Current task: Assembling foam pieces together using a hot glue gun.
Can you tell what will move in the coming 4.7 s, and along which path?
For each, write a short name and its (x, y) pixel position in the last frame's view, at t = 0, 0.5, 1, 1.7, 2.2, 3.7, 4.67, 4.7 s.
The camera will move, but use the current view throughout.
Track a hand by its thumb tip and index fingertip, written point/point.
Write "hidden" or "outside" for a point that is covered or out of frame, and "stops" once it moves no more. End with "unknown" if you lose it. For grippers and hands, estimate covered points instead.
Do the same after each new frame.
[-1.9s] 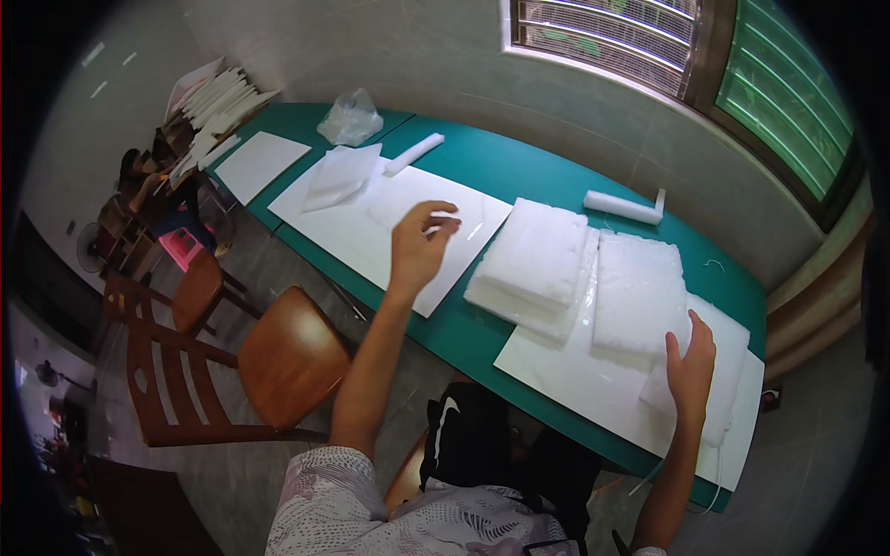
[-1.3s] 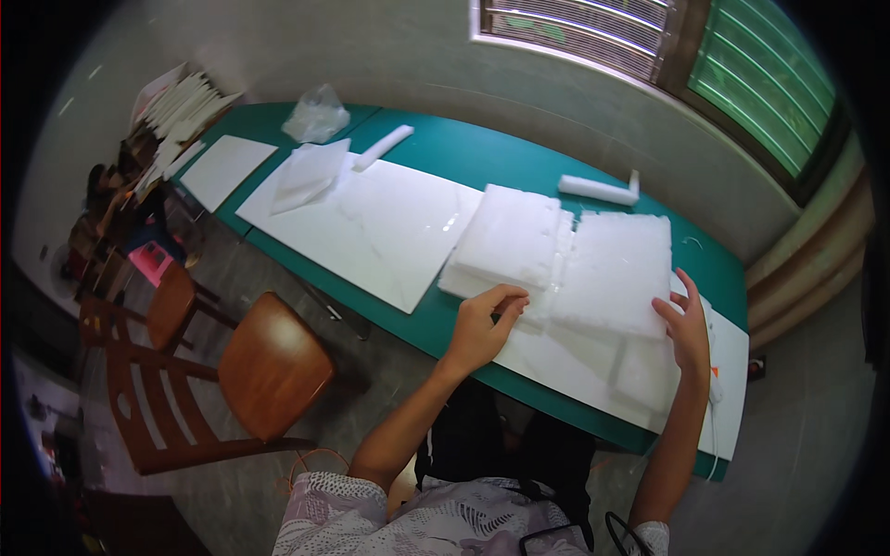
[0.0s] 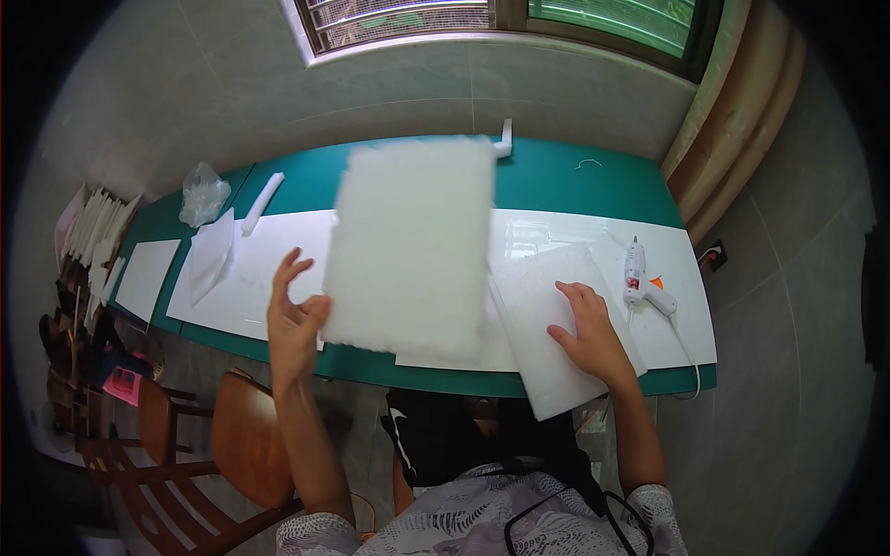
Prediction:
white foam sheet: (413, 247) (368, 241) (375, 246) (349, 249) (347, 238) (463, 227) stops
white foam sheet: (560, 328) (558, 328) (563, 329) (436, 250) (413, 247) (484, 241) stops
stack of white foam sheets: (387, 251) (387, 251) (387, 251) (368, 286) (356, 310) (426, 237) stops
left hand: (328, 296)/(310, 261) (303, 272)/(296, 248) (335, 235)/(321, 228) (344, 227)/(328, 226) (313, 223)/(329, 233) (401, 257)/(407, 250) (363, 271)/(373, 276) (362, 273)/(372, 278)
right hand: (554, 330)/(562, 286) (555, 329)/(562, 285) (589, 320)/(614, 271) (487, 238)/(506, 217) (445, 236)/(465, 225) (496, 227)/(493, 212) stops

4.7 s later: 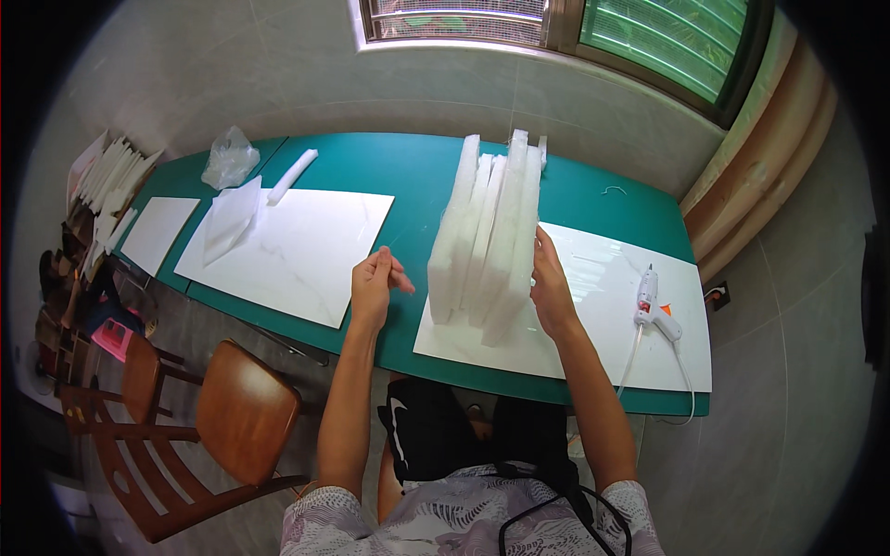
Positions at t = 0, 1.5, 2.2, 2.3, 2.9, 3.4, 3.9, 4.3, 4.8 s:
white foam sheet: (503, 229) (496, 229) (499, 229) (499, 229) (500, 230) (502, 231) (506, 227) (505, 221) (435, 212)
white foam sheet: (519, 246) (515, 245) (518, 246) (517, 246) (519, 246) (520, 247) (532, 239) (541, 250) (557, 266)
stack of white foam sheets: (463, 234) (457, 231) (460, 231) (459, 231) (461, 231) (463, 232) (469, 229) (469, 215) (383, 189)
left hand: (394, 258)/(402, 265) (402, 187)/(404, 179) (410, 223)/(405, 191) (409, 222)/(404, 193) (402, 228)/(396, 208) (446, 314)/(419, 234) (487, 315)/(443, 241) (478, 303)/(426, 245) (384, 256)/(322, 221)

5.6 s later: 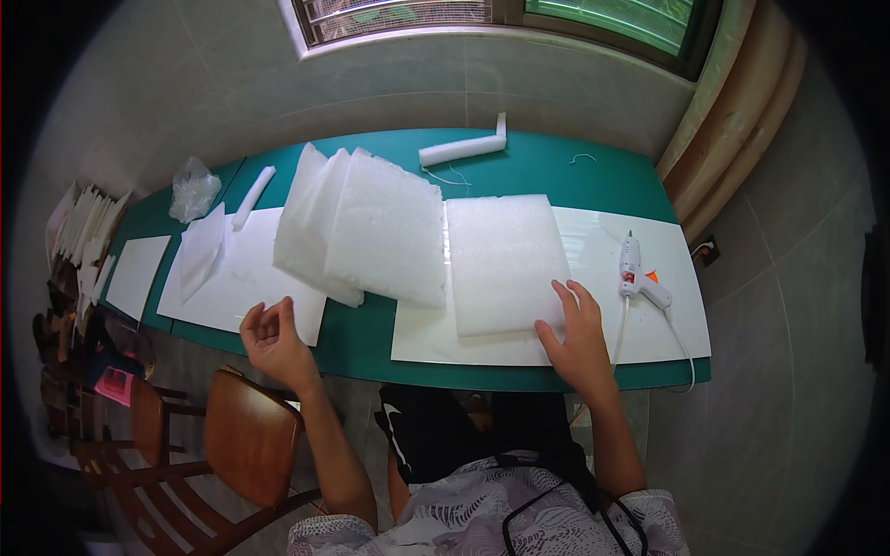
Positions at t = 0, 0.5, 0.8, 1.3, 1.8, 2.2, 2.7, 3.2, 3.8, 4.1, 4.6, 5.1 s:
white foam sheet: (388, 229) (388, 229) (388, 229) (389, 230) (393, 224) (404, 226) (461, 234) (439, 303) (446, 317) (505, 336) (510, 310) (519, 310)
white foam sheet: (508, 264) (508, 266) (508, 268) (512, 267) (504, 267) (491, 271) (502, 264) (580, 195) (466, 166) (452, 167) (520, 154) (530, 182)
stack of white foam sheets: (311, 222) (311, 222) (311, 222) (308, 215) (338, 190) (360, 190) (397, 207) (401, 185) stops
left hand: (282, 301)/(256, 302) (341, 298)/(331, 291) (345, 299)/(334, 290) (362, 269)/(349, 263) (352, 280)/(337, 262) (371, 296)/(348, 260) (406, 301)/(412, 265) (392, 353)/(409, 335) (401, 366)/(412, 355) (451, 379)/(449, 370) (439, 381)/(463, 323) (440, 350)/(474, 319)
right hand: (543, 324)/(559, 283) (533, 328)/(558, 298) (538, 325)/(559, 301) (539, 322)/(559, 282) (528, 307)/(573, 256) (536, 300)/(573, 254) (544, 278)/(580, 242) (643, 252)/(678, 199) (577, 228)/(588, 168) (538, 208)/(534, 163) (606, 190)/(603, 149) (606, 180)/(585, 151)

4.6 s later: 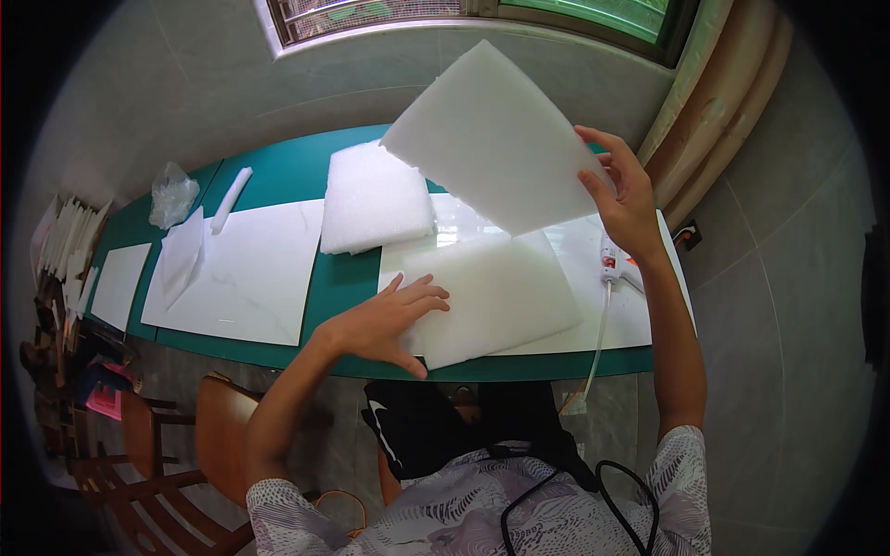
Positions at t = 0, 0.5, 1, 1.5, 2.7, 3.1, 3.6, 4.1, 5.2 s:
white foam sheet: (489, 297) (498, 298) (502, 294) (500, 291) (500, 291) (500, 291) (498, 297) (496, 301) (491, 317)
white foam sheet: (494, 142) (505, 170) (496, 176) (515, 183) (488, 195) (494, 205) stops
left hand: (422, 373)/(444, 314) (422, 342)/(455, 309) (456, 366)/(467, 314) (448, 290)/(445, 277) (426, 213)/(419, 189) (424, 221)/(421, 200) (434, 213)/(438, 203) (426, 215)/(428, 195) (423, 243)/(428, 210)
right hand: (582, 175)/(577, 134) (582, 165)/(560, 136) (570, 153)/(544, 130) (587, 166)/(565, 144) (544, 165)/(519, 147) (537, 309)/(538, 263) (533, 333)/(540, 287) (534, 331)/(540, 287) (638, 289)/(631, 256)

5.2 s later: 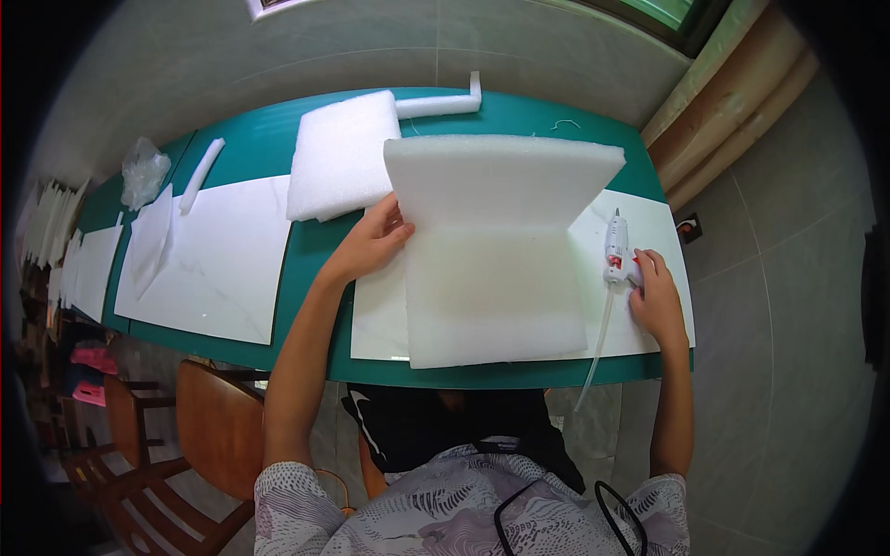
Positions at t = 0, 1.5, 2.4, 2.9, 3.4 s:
white hot glue gun: (620, 260) (515, 260) (470, 256) stops
left hand: (410, 227)/(417, 190) (422, 214)/(427, 196) (414, 219)/(431, 203) (412, 227)/(428, 212) (411, 228)/(429, 214)
right hand: (642, 291)/(638, 255) (509, 284)/(498, 278) (474, 283)/(468, 283) (474, 286)/(469, 288) (474, 286)/(473, 291)

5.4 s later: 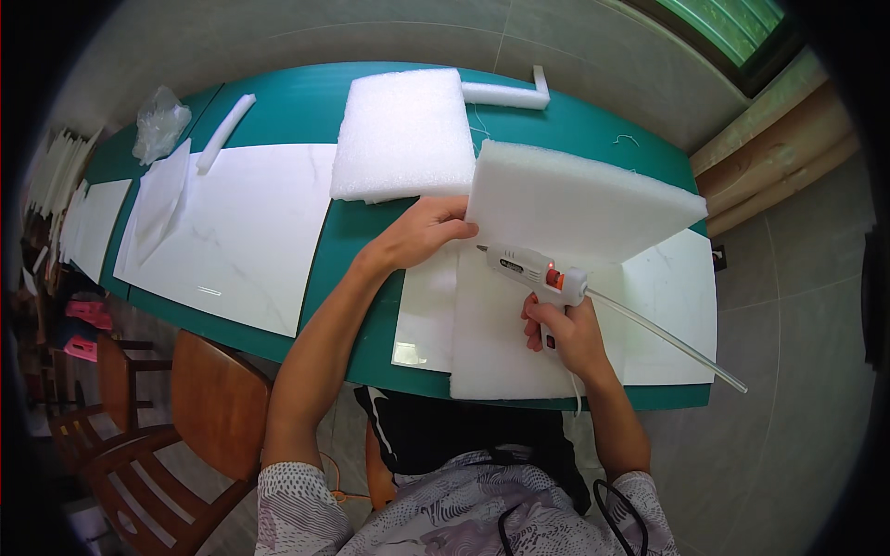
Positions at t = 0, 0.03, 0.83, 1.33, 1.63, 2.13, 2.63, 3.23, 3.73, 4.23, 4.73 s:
white hot glue gun: (542, 277) (542, 277) (569, 283) (591, 289) (602, 294) (598, 291) (599, 291) (599, 293) (604, 293) (625, 301) (654, 313)
left hand: (470, 227)/(488, 215) (470, 227)/(487, 215) (467, 230)/(484, 215) (465, 230)/(481, 218) (463, 229)/(477, 218) (463, 230)/(477, 220) (463, 230)/(479, 218) (464, 230)/(480, 218) (463, 230)/(478, 218) (462, 231)/(476, 220) (456, 231)/(468, 220)
right hand: (534, 306)/(528, 311) (534, 306)/(528, 311) (561, 318)/(546, 294) (584, 317)/(567, 299) (593, 323)/(576, 299) (589, 324)/(574, 296) (589, 321)/(574, 296) (589, 318)/(573, 313) (593, 320)/(577, 310) (612, 329)/(597, 309) (642, 336)/(628, 321)

